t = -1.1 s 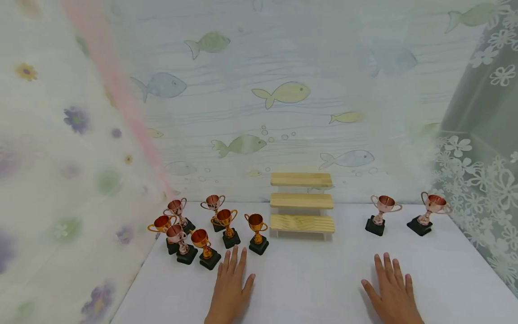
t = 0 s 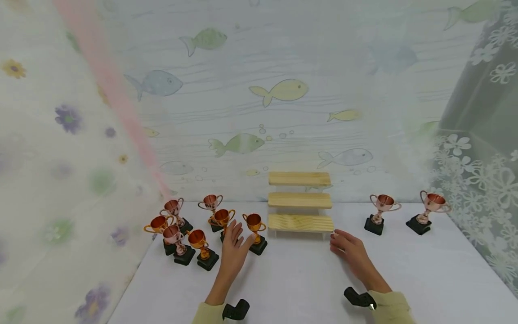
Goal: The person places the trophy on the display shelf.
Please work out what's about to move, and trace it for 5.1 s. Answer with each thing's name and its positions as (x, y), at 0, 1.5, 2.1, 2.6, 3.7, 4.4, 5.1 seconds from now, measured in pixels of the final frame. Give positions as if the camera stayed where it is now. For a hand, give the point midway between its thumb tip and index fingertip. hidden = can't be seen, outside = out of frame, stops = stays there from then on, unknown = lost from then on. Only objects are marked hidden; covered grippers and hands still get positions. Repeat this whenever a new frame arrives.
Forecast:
gold trophy with black base: (256, 234) (257, 237) (259, 238) (265, 235) (288, 198) (309, 170) (321, 160)
left hand: (242, 226) (254, 225) (256, 224) (261, 221) (286, 185) (310, 157) (322, 146)

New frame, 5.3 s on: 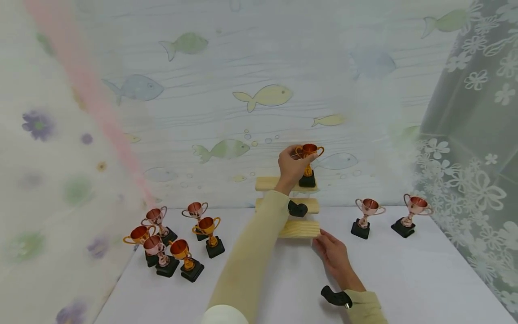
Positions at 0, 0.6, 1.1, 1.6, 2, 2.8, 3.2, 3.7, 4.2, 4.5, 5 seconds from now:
left hand: (309, 151) (308, 153) (301, 157) (274, 175) (245, 210) (222, 256) (184, 272) (175, 260) (174, 249) (174, 247) (184, 249)

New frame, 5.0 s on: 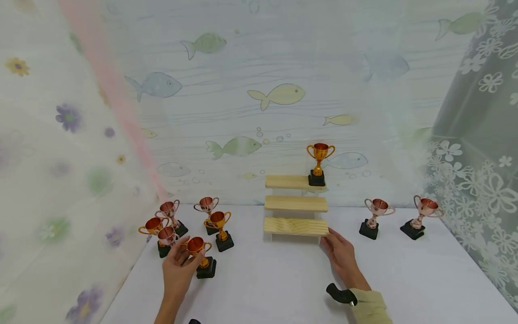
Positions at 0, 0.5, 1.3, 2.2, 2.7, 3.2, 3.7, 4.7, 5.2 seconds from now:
gold trophy with black base: (202, 257) (206, 260) (233, 257) (268, 220) (282, 194) (292, 171) (294, 166) stops
left hand: (195, 243) (200, 247) (229, 244) (266, 209) (280, 182) (292, 157) (294, 151) stops

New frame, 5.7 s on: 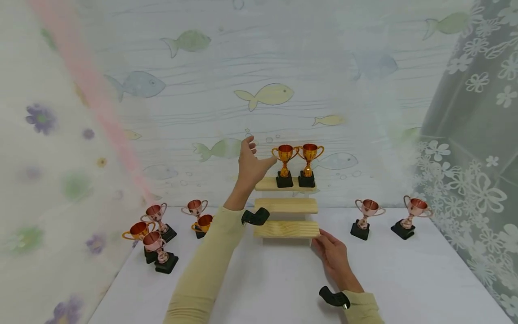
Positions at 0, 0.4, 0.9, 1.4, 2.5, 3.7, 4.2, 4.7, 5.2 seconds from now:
gold trophy with black base: (206, 226) (206, 226) (206, 226) (206, 226) (209, 236) (210, 237) (215, 235) (223, 226) (241, 192)
left hand: (263, 146) (247, 155) (211, 194) (199, 215) (205, 222) (205, 224) (212, 221) (221, 213) (237, 181)

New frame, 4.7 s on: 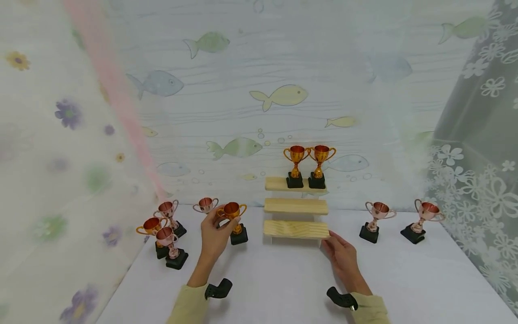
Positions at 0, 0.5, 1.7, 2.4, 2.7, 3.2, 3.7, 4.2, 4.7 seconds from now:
gold trophy with black base: (236, 223) (254, 190) (273, 167) stops
left hand: (233, 211) (250, 179) (272, 153) (273, 153) (273, 154) (262, 155) (249, 163) (238, 189) (202, 229)

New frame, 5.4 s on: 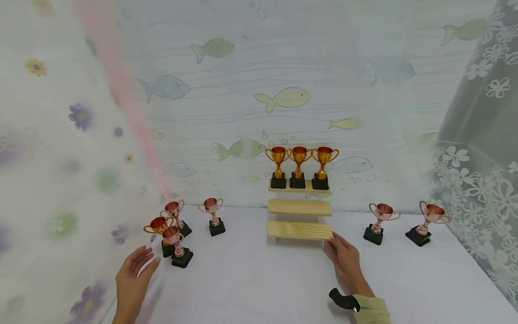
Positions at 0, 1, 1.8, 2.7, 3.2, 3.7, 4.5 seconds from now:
rose-pink trophy with black base: (177, 247) (178, 248) (180, 248) (187, 250) (205, 247) (244, 239) (313, 201)
left hand: (150, 250) (163, 237) (171, 237) (181, 240) (199, 237) (240, 229) (310, 191)

